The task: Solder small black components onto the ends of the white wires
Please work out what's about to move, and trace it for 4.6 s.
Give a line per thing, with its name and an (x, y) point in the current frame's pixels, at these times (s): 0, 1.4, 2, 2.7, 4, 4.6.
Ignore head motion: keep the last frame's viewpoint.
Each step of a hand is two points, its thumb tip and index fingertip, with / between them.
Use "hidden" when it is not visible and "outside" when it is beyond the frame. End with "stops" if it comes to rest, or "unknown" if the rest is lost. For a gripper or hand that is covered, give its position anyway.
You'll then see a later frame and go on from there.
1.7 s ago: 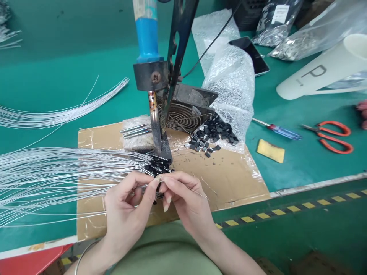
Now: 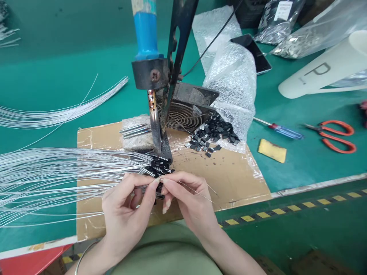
thin solder wire: (192, 189) (195, 189) (193, 192) (200, 175) (221, 184) (206, 195)
small black component: hidden hidden hidden hidden (189, 171) (166, 180)
right hand: (164, 181)/(160, 183) (167, 179)/(164, 184) (168, 180)/(163, 180) (204, 162)/(182, 172) (189, 169)/(188, 168) (171, 182)/(167, 181)

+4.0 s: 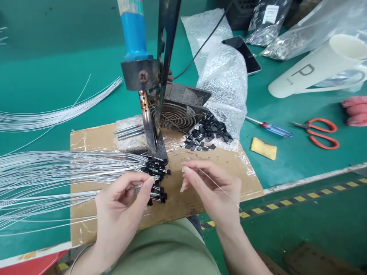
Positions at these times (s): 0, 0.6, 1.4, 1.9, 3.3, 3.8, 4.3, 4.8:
thin solder wire: (215, 183) (200, 195) (194, 192) (197, 197) (188, 181) (187, 181) stops
pair of white wires: (75, 196) (73, 196) (76, 192) (77, 189) (72, 170) (70, 170) stops
small black component: (184, 171) (161, 181) (158, 179) (158, 176) (151, 159) stops
left hand: (149, 180)/(151, 184) (149, 181)/(151, 184) (154, 182)/(158, 189) (156, 179)/(158, 185) (148, 161)/(148, 164) stops
right hand: (184, 169)/(183, 168) (166, 182)/(162, 182) (161, 178)/(158, 177) (174, 173)/(157, 170) (167, 166)/(175, 178) (167, 166)/(175, 178) (168, 167)/(175, 179) (166, 168)/(173, 178)

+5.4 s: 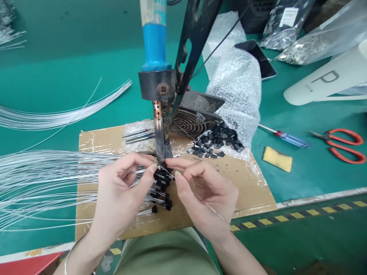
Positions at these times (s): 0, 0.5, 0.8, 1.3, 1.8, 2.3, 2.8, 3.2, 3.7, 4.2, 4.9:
thin solder wire: (197, 197) (196, 197) (195, 199) (194, 200) (192, 203) (191, 203) (191, 202) (191, 202) (191, 201) (191, 201) (197, 202)
pair of white wires: (77, 175) (76, 176) (76, 176) (76, 176) (76, 176) (75, 177) (75, 177) (74, 177) (74, 177) (73, 178) (72, 167)
left hand: (155, 169)/(155, 172) (155, 167)/(156, 172) (157, 168)/(157, 171) (156, 168)/(157, 172) (157, 169)/(158, 172) (156, 169)/(158, 173) (156, 169)/(158, 173) (156, 170)/(159, 173) (157, 170)/(160, 174) (155, 169)/(158, 174) (134, 177)/(129, 159)
right hand: (174, 177)/(181, 187) (174, 177)/(179, 187) (172, 177)/(177, 188) (171, 179)/(177, 189) (170, 180)/(174, 189) (170, 179)/(173, 189) (170, 179)/(173, 188) (170, 178)/(172, 187) (169, 178)/(171, 185) (169, 180)/(172, 187) (175, 181)/(178, 191)

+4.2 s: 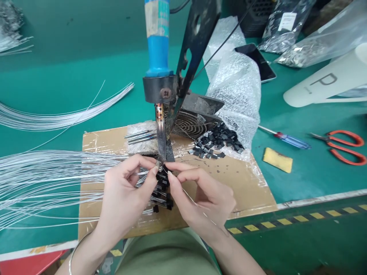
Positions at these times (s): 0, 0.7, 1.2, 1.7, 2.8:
thin solder wire: (192, 199) (197, 202) (223, 194) (235, 181) (231, 181)
pair of white wires: (79, 176) (77, 166) hidden hidden hidden
left hand: (157, 169)/(159, 173) (136, 176)/(131, 159) (129, 187)/(129, 162) (113, 168)/(106, 147) (82, 106)/(80, 109)
right hand: (170, 179)/(173, 186) (176, 181)/(179, 190) (203, 171)/(206, 179) (241, 170)/(216, 173) (225, 165)/(209, 172)

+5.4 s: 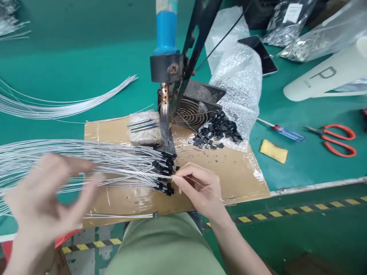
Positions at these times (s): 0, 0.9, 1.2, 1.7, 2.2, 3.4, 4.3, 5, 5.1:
thin solder wire: (202, 186) (199, 190) (199, 187) (204, 184) (196, 180) (196, 177) (194, 179) stops
pair of white wires: (97, 172) (93, 179) (94, 178) (89, 178) stops
left hand: (104, 194)/(112, 189) (147, 187)/(156, 178) (161, 178)/(166, 184) (156, 170)/(157, 176) (156, 170)/(157, 176) (157, 173)/(160, 180) (154, 169)/(158, 175) stops
right hand: (173, 177)/(175, 187) (171, 181)/(174, 190) (169, 177)/(171, 185) (180, 163)/(167, 171) (170, 167)/(163, 166) (167, 169)/(164, 173) (167, 168)/(163, 168) stops

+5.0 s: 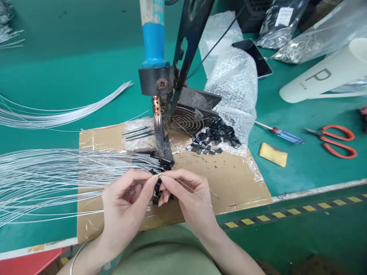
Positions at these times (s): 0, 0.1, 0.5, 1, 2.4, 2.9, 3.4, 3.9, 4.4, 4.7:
thin solder wire: (193, 191) (193, 191) (196, 188) (195, 190) (246, 175) (223, 182) (201, 183) (196, 185) (194, 187) (192, 184)
small black component: hidden hidden hidden hidden (215, 156) (191, 169) (165, 171) (161, 173) (161, 173) (159, 170)
left hand: (153, 179)/(156, 185) (153, 180)/(156, 185) (152, 181)/(155, 186) (152, 180)/(156, 183) (150, 177)/(150, 180) (151, 175)/(152, 180) (154, 175)/(155, 178) (156, 175)/(158, 180) (158, 174)/(160, 179) (155, 171)/(157, 177)
right hand: (162, 179)/(160, 180) (162, 179)/(160, 180) (165, 179)/(163, 184) (165, 178)/(161, 181) (218, 158)/(220, 160) (192, 166)/(191, 165) (168, 167)/(164, 168) (164, 171)/(161, 169) (169, 168)/(160, 169) (187, 172)/(179, 156)

